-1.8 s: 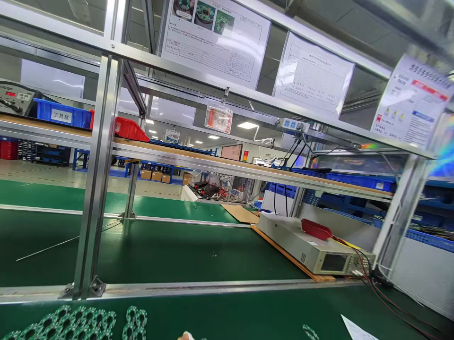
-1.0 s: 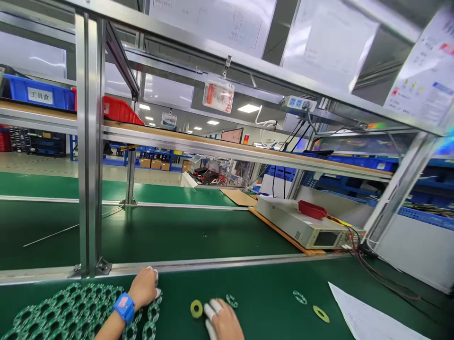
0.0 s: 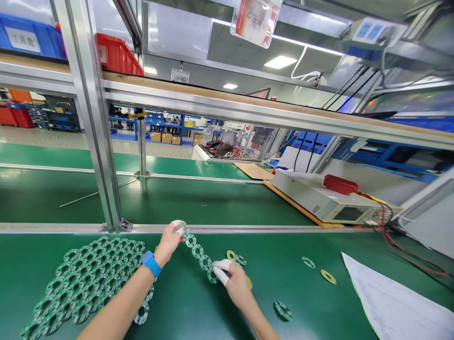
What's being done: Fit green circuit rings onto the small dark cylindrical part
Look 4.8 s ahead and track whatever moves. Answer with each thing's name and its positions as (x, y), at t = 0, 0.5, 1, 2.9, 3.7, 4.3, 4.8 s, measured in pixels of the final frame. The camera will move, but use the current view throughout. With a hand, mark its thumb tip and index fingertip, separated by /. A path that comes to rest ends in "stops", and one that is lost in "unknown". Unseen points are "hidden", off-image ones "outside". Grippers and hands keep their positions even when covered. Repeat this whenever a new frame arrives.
strip of green circuit rings: (199, 252) (205, 264) (214, 266) hidden hidden hidden hidden
left hand: (185, 225)/(186, 224) (199, 259)/(203, 263) (207, 262)/(208, 262) unknown
right hand: (214, 266)/(209, 267) (224, 266)/(218, 266) (223, 263)/(219, 263) (220, 269)/(216, 263) (195, 298)/(186, 296) (198, 318)/(196, 331) (202, 295)/(199, 293)

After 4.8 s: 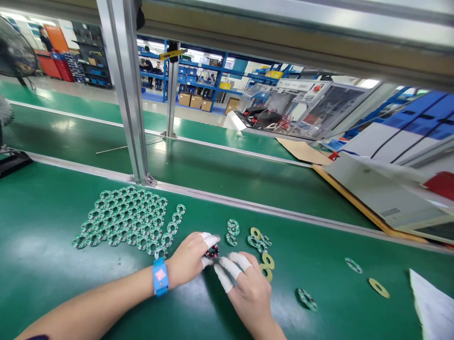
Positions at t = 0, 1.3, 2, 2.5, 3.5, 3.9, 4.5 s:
left hand: (210, 259)/(220, 240) (208, 254)/(216, 245) (209, 258)/(212, 244) (206, 252)/(209, 244) (213, 266)/(221, 246) (212, 263)/(219, 251) (215, 258)/(221, 246)
right hand: (224, 262)/(219, 259) (218, 260)/(217, 259) (220, 257)/(214, 258) (218, 257)/(214, 262) (224, 255)/(221, 253) (217, 258)/(219, 268) (228, 253)/(224, 249)

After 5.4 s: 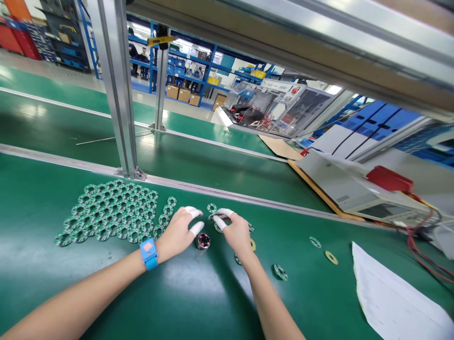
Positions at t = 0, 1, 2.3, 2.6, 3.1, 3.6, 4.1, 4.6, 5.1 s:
small dark cylindrical part: (204, 243) (202, 247) (201, 256) (200, 257) (197, 255) (196, 258) stops
green circuit ring: (219, 226) (218, 248) (219, 246) (220, 247) (221, 250) (202, 257) stops
green circuit ring: (215, 216) (218, 227) stops
left hand: (201, 224)/(204, 218) (210, 261)/(201, 243) (197, 245)/(199, 251) (200, 248)/(200, 244) (200, 273)/(199, 251) (206, 266)/(194, 257) stops
right hand: (215, 215)/(213, 214) (216, 242)/(214, 239) (205, 249)/(201, 256) (216, 250)/(212, 246) (218, 253)/(218, 243) (199, 262)/(201, 248) stops

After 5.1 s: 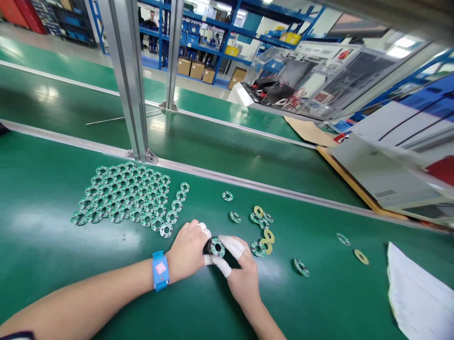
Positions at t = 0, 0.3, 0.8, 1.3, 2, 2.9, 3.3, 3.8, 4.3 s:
left hand: (220, 255)/(207, 244) (216, 256)/(207, 245) (214, 254)/(207, 244) (210, 254)/(207, 245) (213, 254)/(207, 246) (220, 258)/(209, 244) (221, 267)/(212, 242) (214, 266)/(216, 262) (215, 254)/(222, 237)
right hand: (215, 254)/(218, 238) (213, 254)/(217, 236) (215, 254)/(218, 239) (219, 253)/(215, 237) (216, 249)/(214, 244) (220, 251)/(221, 230) (228, 251)/(224, 237) (223, 256)/(217, 239) (230, 242)/(229, 238)

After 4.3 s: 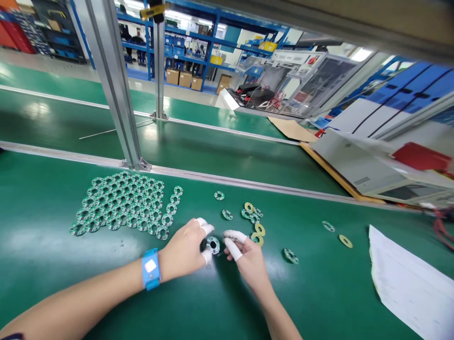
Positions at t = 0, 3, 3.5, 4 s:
small dark cylindrical part: (209, 246) outside outside hidden

